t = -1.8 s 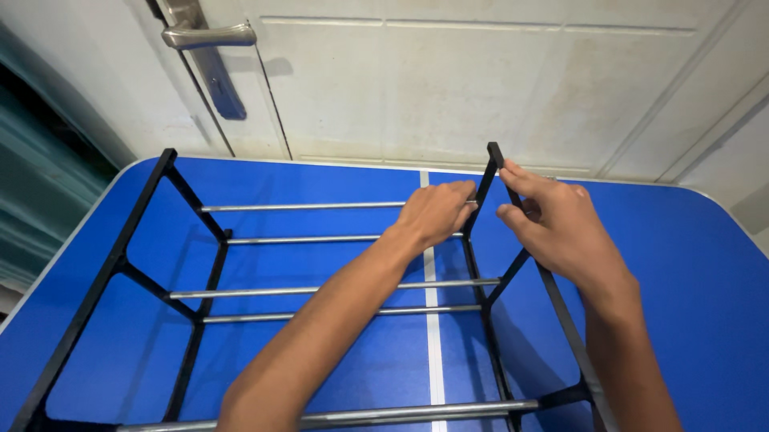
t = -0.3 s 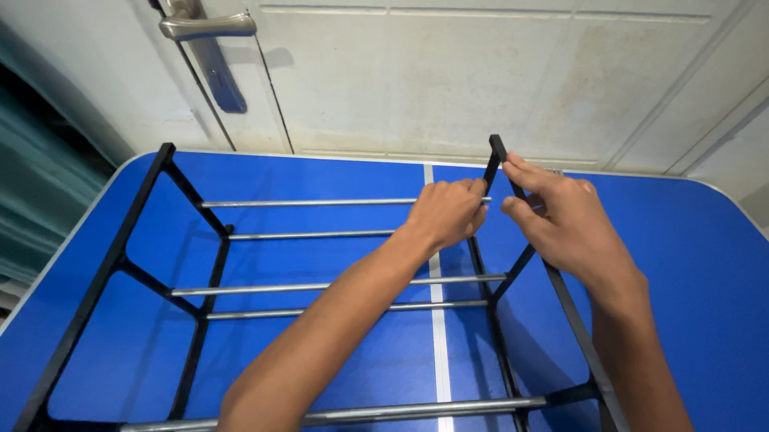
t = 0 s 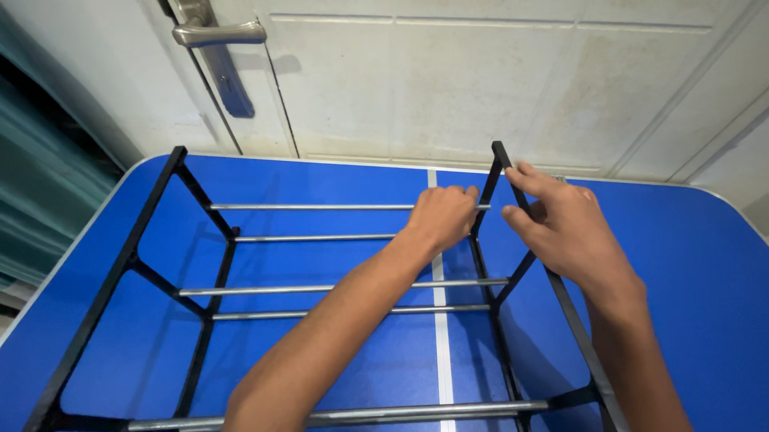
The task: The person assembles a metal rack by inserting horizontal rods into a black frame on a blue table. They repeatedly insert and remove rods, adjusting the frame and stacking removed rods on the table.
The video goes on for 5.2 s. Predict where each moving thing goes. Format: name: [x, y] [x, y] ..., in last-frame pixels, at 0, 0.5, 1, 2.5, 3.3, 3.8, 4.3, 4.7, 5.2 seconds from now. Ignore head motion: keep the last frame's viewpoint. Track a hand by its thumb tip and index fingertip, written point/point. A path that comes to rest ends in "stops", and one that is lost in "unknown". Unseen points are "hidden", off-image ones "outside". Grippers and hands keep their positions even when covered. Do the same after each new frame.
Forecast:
silver metal rod: [350, 206] [355, 206] [352, 205] [334, 212] [307, 229] [193, 163] outside [584, 154] [647, 201]
left hand: [466, 210]/[465, 201] [463, 208]/[465, 200] [462, 216]/[463, 185] [146, 227]/[145, 176] [111, 236]/[119, 180] [1, 234]/outside [45, 101]/[46, 39] [433, 133]/[461, 107] [586, 159]/[599, 116]
right hand: [509, 213]/[512, 171] [516, 213]/[518, 177] [513, 205]/[518, 168] [232, 224]/[231, 207] [226, 203]/[211, 183] [98, 165]/[36, 134] [237, 54]/[195, 16] [575, 184]/[549, 130] [648, 228]/[656, 202]

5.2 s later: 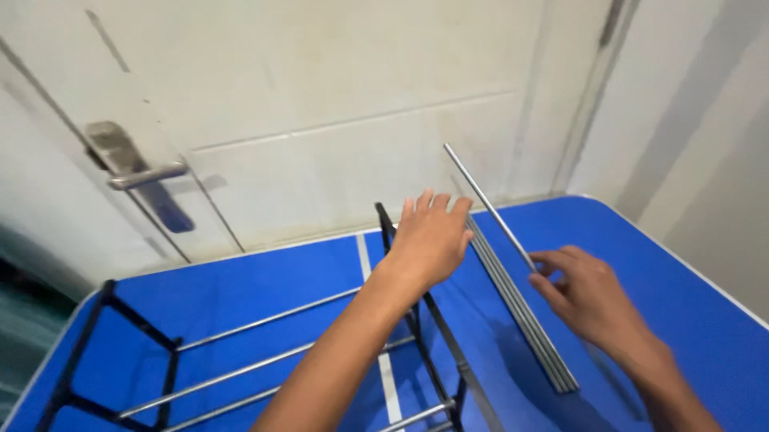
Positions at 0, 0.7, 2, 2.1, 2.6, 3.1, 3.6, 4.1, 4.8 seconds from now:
silver metal rod: [523, 254] [513, 307] [510, 292] [510, 293] [509, 292] [511, 294] hidden hidden hidden
silver metal rod: [264, 361] [264, 361] [264, 361] [264, 361] [264, 361] [264, 361] [264, 361] [294, 347] [289, 344]
left hand: [467, 234]/[466, 201] [470, 245]/[473, 229] [478, 250]/[476, 231] [479, 250]/[476, 232] [481, 252]/[476, 234] [482, 254]/[477, 234] [459, 211]/[452, 204] [414, 296]/[412, 291] [412, 311]/[410, 305]
right hand: [530, 275]/[529, 254] [507, 308]/[506, 294] [514, 315]/[506, 290] [517, 314]/[506, 289] [517, 314]/[507, 287] [515, 316]/[509, 289] [486, 284]/[476, 261] [443, 299]/[421, 256] [441, 304]/[424, 250]

